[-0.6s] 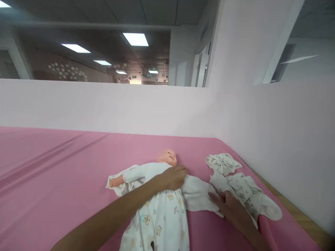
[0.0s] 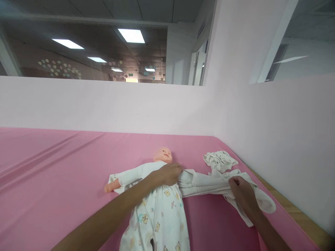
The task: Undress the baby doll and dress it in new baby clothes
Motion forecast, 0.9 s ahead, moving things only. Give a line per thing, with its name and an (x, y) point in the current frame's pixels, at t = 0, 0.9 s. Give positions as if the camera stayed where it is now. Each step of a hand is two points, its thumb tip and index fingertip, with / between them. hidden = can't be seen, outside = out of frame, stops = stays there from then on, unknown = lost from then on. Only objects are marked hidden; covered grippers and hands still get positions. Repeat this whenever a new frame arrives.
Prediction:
white baby shirt with yellow prints: (204, 184) (197, 196)
left hand: (175, 176)/(180, 177) (194, 188)/(197, 179)
right hand: (231, 181)/(229, 184) (211, 182)/(211, 188)

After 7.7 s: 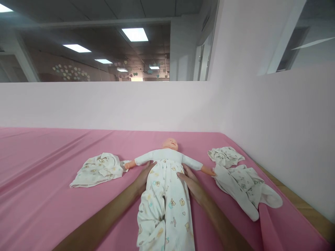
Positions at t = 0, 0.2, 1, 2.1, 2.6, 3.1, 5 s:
white baby pants with yellow prints: (165, 204) (165, 203) (163, 201) (162, 225) outside outside hidden
left hand: (157, 161)/(159, 161) (156, 162)/(158, 161) (153, 183)/(152, 176) (147, 228)/(148, 210) outside/(147, 208) unknown
right hand: (178, 171)/(179, 161) (179, 173)/(180, 166) (179, 198)/(180, 177) (185, 231)/(185, 222) outside/(184, 244) outside/(183, 232) unknown

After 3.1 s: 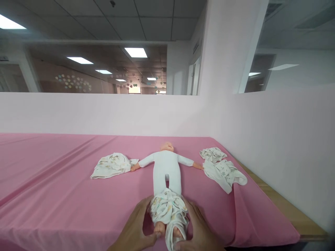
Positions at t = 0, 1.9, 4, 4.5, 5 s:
white baby shirt with yellow prints: (113, 165) (113, 165) (113, 165) (105, 166) (84, 174)
white baby pants with yellow prints: (169, 212) (180, 246) (95, 199) stops
right hand: (181, 236)/(181, 196) (217, 221)/(217, 226) (206, 203)/(204, 199) (207, 204)/(205, 201) (213, 181)/(214, 175)

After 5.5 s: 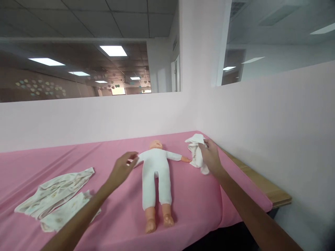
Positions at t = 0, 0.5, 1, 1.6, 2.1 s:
white baby shirt with green prints: (198, 153) (163, 169) (160, 190) (144, 203) (137, 190)
left hand: (138, 157)/(138, 153) (154, 162)/(157, 158) (139, 196)/(146, 186) (140, 179)/(142, 184) (121, 172)/(124, 175)
right hand: (200, 144)/(199, 142) (191, 148)/(191, 147) (186, 172)/(183, 167) (166, 181)/(168, 182) (180, 144)/(179, 150)

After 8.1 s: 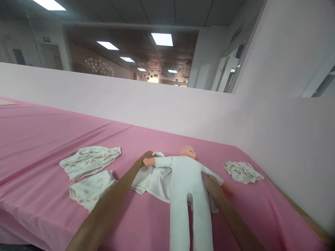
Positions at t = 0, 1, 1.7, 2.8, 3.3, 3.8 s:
baby doll with white cloth body: hidden (190, 183) (187, 184) (184, 186) stops
white baby shirt with green prints: (156, 180) (152, 175) (163, 179) (165, 169) (207, 197) (211, 198)
left hand: (157, 155)/(155, 155) (152, 141)/(151, 139) (176, 162)/(178, 158) (207, 181)/(212, 175) (206, 172)/(211, 169) (208, 175)/(211, 170)

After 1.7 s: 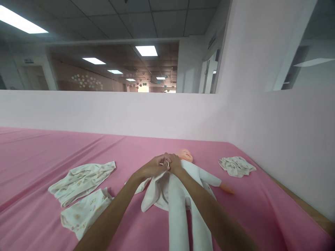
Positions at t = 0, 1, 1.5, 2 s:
white baby shirt with green prints: (158, 187) (161, 176) (206, 197) (208, 197)
left hand: (169, 167)/(171, 163) (204, 180)/(208, 174) (200, 172)/(205, 168) (202, 175)/(205, 169)
right hand: (167, 162)/(165, 159) (215, 191)/(214, 193) (233, 196)/(232, 197) (204, 217)/(207, 222)

